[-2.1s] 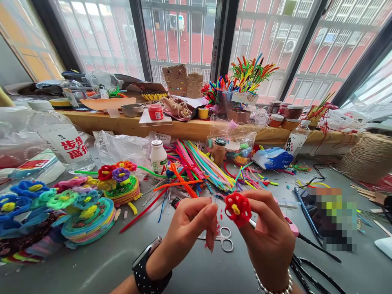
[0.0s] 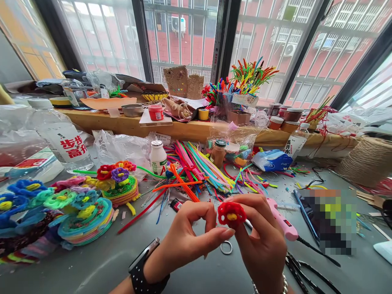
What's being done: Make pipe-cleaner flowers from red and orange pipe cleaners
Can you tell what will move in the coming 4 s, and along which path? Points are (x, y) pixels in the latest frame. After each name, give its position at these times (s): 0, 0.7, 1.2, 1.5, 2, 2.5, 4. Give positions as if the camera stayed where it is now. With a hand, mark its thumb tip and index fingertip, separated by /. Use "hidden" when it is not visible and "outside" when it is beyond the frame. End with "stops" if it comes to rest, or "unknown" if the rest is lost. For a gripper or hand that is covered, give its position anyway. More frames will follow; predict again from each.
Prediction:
red pipe-cleaner flower with yellow center: (232, 216) (232, 211) (234, 202) (232, 192) (224, 188) (199, 180) (200, 182)
small silver scissors: (224, 245) (224, 245) (224, 245) (224, 245) (224, 245) (217, 240) (236, 204)
left hand: (232, 230)/(204, 243) (227, 228)/(204, 245) (220, 214)/(208, 222) (225, 217)/(227, 213) (229, 220)/(226, 221) (201, 188)/(199, 191) (210, 189)/(207, 196)
right hand: (232, 214)/(225, 213) (231, 213)/(226, 211) (232, 210)/(228, 210) (231, 204)/(225, 206) (227, 199)/(220, 204) (229, 228)/(228, 231) (222, 215)/(229, 225)

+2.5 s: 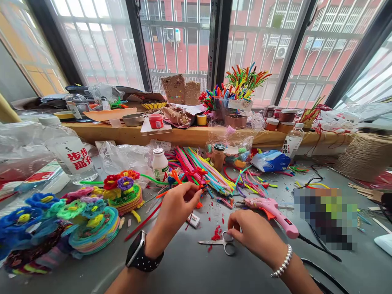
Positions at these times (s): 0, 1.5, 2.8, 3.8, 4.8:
red pipe-cleaner flower with yellow center: (201, 185) (202, 186) (206, 186) (208, 189) (205, 184)
small silver scissors: (221, 243) (237, 206) (227, 214) (218, 238) (214, 236)
left hand: (203, 192)/(202, 195) (212, 193)/(210, 200) (209, 192)/(212, 195) (212, 195)/(214, 201) (208, 192)/(210, 194)
right hand: (233, 230)/(231, 233) (224, 217)/(232, 226) (211, 229)/(210, 242) (220, 266)/(212, 273) (207, 257)/(226, 267)

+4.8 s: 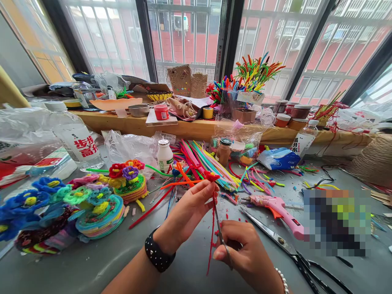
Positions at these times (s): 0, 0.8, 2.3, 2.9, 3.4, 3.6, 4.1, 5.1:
red pipe-cleaner flower with yellow center: (211, 177) (218, 186) (226, 196) (225, 194) stops
small silver scissors: (220, 231) (238, 218) (238, 223) (237, 222) (237, 218) (237, 223) (236, 220) (237, 226)
left hand: (214, 186)/(215, 188) (212, 189)/(216, 191) (219, 197)/(223, 199) (217, 197)/(221, 196) stops
right hand: (213, 253)/(231, 262) (234, 241)/(235, 245) (226, 231)/(249, 249) (227, 230)/(248, 250) (228, 227)/(246, 248) (220, 237)/(242, 243) (225, 229)/(248, 249) (222, 243)/(243, 248)

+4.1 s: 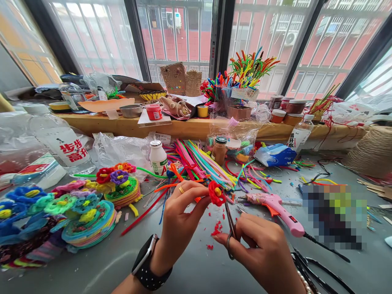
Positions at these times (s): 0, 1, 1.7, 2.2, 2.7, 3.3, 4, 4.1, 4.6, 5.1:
red pipe-cleaner flower with yellow center: (216, 194) (216, 194) (216, 194) (217, 193) (207, 182) (210, 182) (228, 256) (233, 276) (206, 178) (201, 176)
small silver scissors: (230, 223) (231, 229) (231, 227) (231, 224) (237, 220) (235, 214) (245, 203) (244, 203) (232, 216) (227, 214)
left hand: (209, 198)/(214, 197) (209, 197)/(214, 197) (208, 196)/(213, 197) (208, 197)/(213, 198) (203, 192)/(212, 188) (211, 191)/(218, 201) outside (225, 269)/(226, 290) (210, 190)/(214, 189) (205, 185)/(205, 190)
right hand: (219, 233)/(242, 252) (215, 249)/(238, 252) (216, 239)/(240, 251) (219, 234)/(239, 252) (228, 256)/(226, 238) (228, 238)/(224, 236) (242, 221)/(230, 228) (239, 221)/(230, 231) (216, 226)/(220, 232) (214, 232)/(218, 240)

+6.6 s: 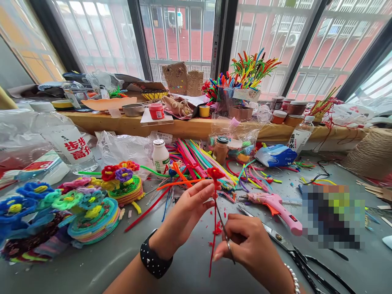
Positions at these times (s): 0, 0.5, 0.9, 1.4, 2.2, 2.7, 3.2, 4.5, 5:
red pipe-cleaner flower with yellow center: (215, 175) (229, 167) (237, 166) (239, 172) (229, 172) (235, 173) (225, 169) (235, 173) (225, 170)
small silver scissors: (224, 230) (233, 220) (231, 219) (235, 221) (230, 222) (233, 221) (232, 224) (234, 224) (232, 221)
left hand: (213, 187)/(215, 185) (230, 207)/(228, 216) (227, 204)/(223, 213) (232, 213)/(226, 219) (228, 204)/(221, 212) (230, 208)/(226, 219) (231, 206)/(224, 216) (232, 210)/(224, 217) (229, 206)/(222, 214)
right hand: (206, 248)/(236, 253) (217, 229)/(239, 241) (235, 247)/(222, 241) (239, 245)/(233, 246) (225, 237)/(239, 244) (232, 243)/(227, 242) (218, 228)/(238, 247) (240, 249)/(236, 250) (222, 234)/(236, 250)

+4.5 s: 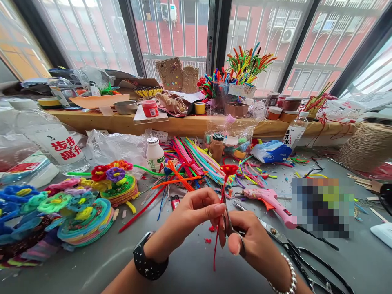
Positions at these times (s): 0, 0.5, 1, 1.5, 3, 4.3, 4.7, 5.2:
red pipe-cleaner flower with yellow center: (229, 171) (219, 167) (227, 195) (231, 206) (222, 168) (228, 173) stops
left hand: (226, 207)/(218, 214) (223, 203)/(216, 212) (222, 214)/(224, 216) (218, 210)/(222, 212) (223, 207)/(216, 219) (226, 210)/(222, 225) stops
right hand: (233, 247)/(231, 247) (216, 232)/(231, 247) (219, 232)/(232, 223) (219, 233)/(229, 220) (228, 241)/(234, 243) (236, 245)/(225, 246) (216, 229)/(231, 245) (233, 239)/(227, 240)

